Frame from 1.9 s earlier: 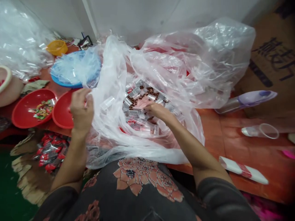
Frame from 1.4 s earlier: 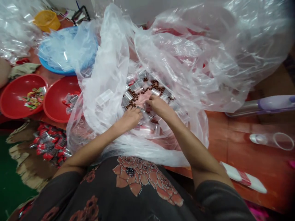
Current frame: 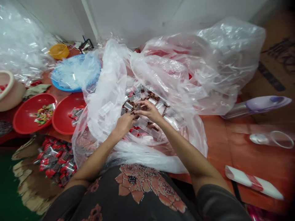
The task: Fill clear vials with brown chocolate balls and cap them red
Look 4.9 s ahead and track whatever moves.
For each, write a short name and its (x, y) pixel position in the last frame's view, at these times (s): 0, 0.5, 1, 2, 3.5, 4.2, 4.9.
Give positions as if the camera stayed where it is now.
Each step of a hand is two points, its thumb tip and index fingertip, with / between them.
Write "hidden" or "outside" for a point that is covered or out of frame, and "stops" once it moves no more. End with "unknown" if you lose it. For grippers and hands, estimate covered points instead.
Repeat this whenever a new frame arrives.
clear plastic vial: (136, 110) (146, 111) (147, 118) (135, 122) (146, 130) (146, 141) hidden
red vial cap: hidden hidden hidden (131, 90) (152, 124) (148, 131) hidden
left hand: (133, 121)/(135, 119) (148, 116)/(149, 108) (148, 124)/(151, 117) (139, 124)/(140, 121) (146, 131)/(147, 118) (143, 126)/(150, 121) (61, 100)/(64, 96)
right hand: (136, 112)/(137, 104) (148, 113)/(148, 109) (151, 121)/(148, 116) (131, 98)/(129, 95) (155, 128)/(155, 119) (143, 143)/(145, 126) (150, 111)/(148, 111)

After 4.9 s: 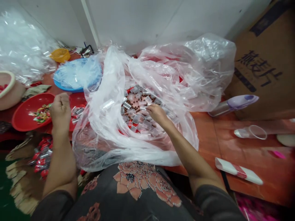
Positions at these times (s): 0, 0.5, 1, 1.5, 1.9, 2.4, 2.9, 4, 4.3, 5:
clear plastic vial: hidden hidden (131, 107) (130, 107) (139, 108) (141, 111) (132, 104) (142, 119) (142, 123) (144, 124)
red vial cap: hidden (129, 90) (129, 90) (129, 90) (129, 90) (129, 90) (130, 88) (146, 115) (146, 120) (149, 122)
left hand: (68, 95)/(69, 93) (137, 113)/(137, 107) unknown
right hand: (147, 109)/(145, 110) (142, 105)/(138, 104) (131, 105)/(127, 104) (128, 110)/(126, 104) (141, 109)/(144, 106) (146, 109)/(142, 106) (133, 94)/(129, 93) (149, 117)/(145, 111) (149, 123)/(144, 118) (152, 125)/(147, 115)

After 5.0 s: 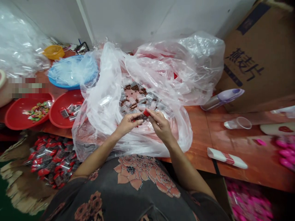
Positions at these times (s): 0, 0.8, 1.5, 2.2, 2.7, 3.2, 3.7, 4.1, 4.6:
clear plastic vial: (142, 117) (145, 119) (144, 122) (136, 129) hidden hidden hidden hidden hidden
red vial cap: (147, 114) (147, 113) (149, 116) (136, 122) hidden hidden hidden hidden hidden
clear plastic vial: hidden hidden hidden hidden hidden hidden hidden (125, 103) (132, 103)
left hand: (144, 121)/(147, 114) (145, 120)/(145, 114) (147, 122)/(146, 119) (136, 114)/(141, 117) (57, 84)/(66, 89) unknown
right hand: (149, 118)/(145, 109) (146, 122)/(148, 108) (141, 127)/(146, 109) (131, 133)/(135, 119) (140, 104)/(134, 102) (143, 102)/(140, 102) (136, 105)/(135, 105) (127, 106)/(124, 107) (131, 107)/(133, 102)

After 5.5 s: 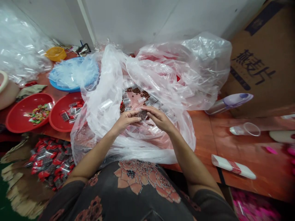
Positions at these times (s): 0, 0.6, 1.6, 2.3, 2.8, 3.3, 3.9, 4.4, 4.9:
clear plastic vial: (142, 114) (141, 116) (140, 120) (132, 111) (134, 113) (130, 119) (137, 121) (141, 126) (144, 128)
red vial cap: hidden hidden hidden hidden hidden (137, 91) (137, 115) (142, 120) (145, 120)
left hand: (142, 119)/(145, 113) (143, 120)/(144, 113) (141, 124)/(143, 118) (134, 113)/(135, 110) (137, 114)/(136, 112) (134, 118)/(135, 115) (143, 123)/(145, 119) (147, 128)/(149, 124) (139, 117)/(148, 121)
right hand: (147, 113)/(141, 109) (146, 116)/(144, 113) (146, 124)/(147, 122) (161, 81)/(157, 76) (143, 100)/(142, 101) (137, 92)/(136, 91) (144, 121)/(141, 114) (149, 126)/(146, 120) (142, 134)/(148, 118)

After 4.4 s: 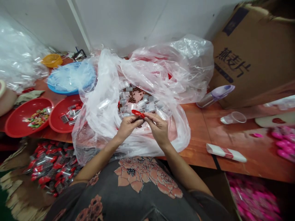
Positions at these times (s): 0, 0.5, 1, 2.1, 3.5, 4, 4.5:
clear plastic vial: (138, 120) (141, 121) (136, 130) hidden hidden hidden hidden
red vial cap: (138, 114) (142, 114) (136, 123) hidden hidden hidden hidden
large translucent plastic bag: (134, 107) (134, 107) (134, 107) (134, 107) (130, 100) (130, 96) (130, 96)
left hand: (144, 121)/(145, 118) (136, 111)/(144, 116) (138, 113)/(142, 119) (63, 89)/(64, 86) (155, 109)/(152, 104) (161, 120)/(159, 115) (149, 109)/(150, 110)
right hand: (145, 119)/(142, 114) (140, 127)/(144, 111) (136, 135)/(139, 118) (147, 105)/(144, 105) (159, 85)/(161, 84) (150, 97)/(149, 95) (153, 97)/(150, 97)

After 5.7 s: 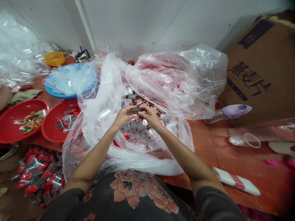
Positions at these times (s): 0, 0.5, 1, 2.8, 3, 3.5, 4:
clear plastic vial: (136, 110) (136, 113) (137, 113) (135, 115) (136, 115) (143, 134) (144, 141)
red vial cap: hidden hidden hidden hidden (155, 104) (155, 128) (150, 137)
left hand: (139, 116)/(139, 107) (138, 118)/(139, 109) (140, 118)/(142, 110) (139, 118)/(140, 111) (139, 120)/(140, 112) (145, 141)/(148, 131) (146, 147)/(151, 138)
right hand: (138, 111)/(138, 109) (143, 117)/(141, 116) (148, 110)/(146, 107) (152, 104)/(150, 104) (152, 104)/(154, 99) (158, 127)/(159, 119) (157, 144)/(156, 142)

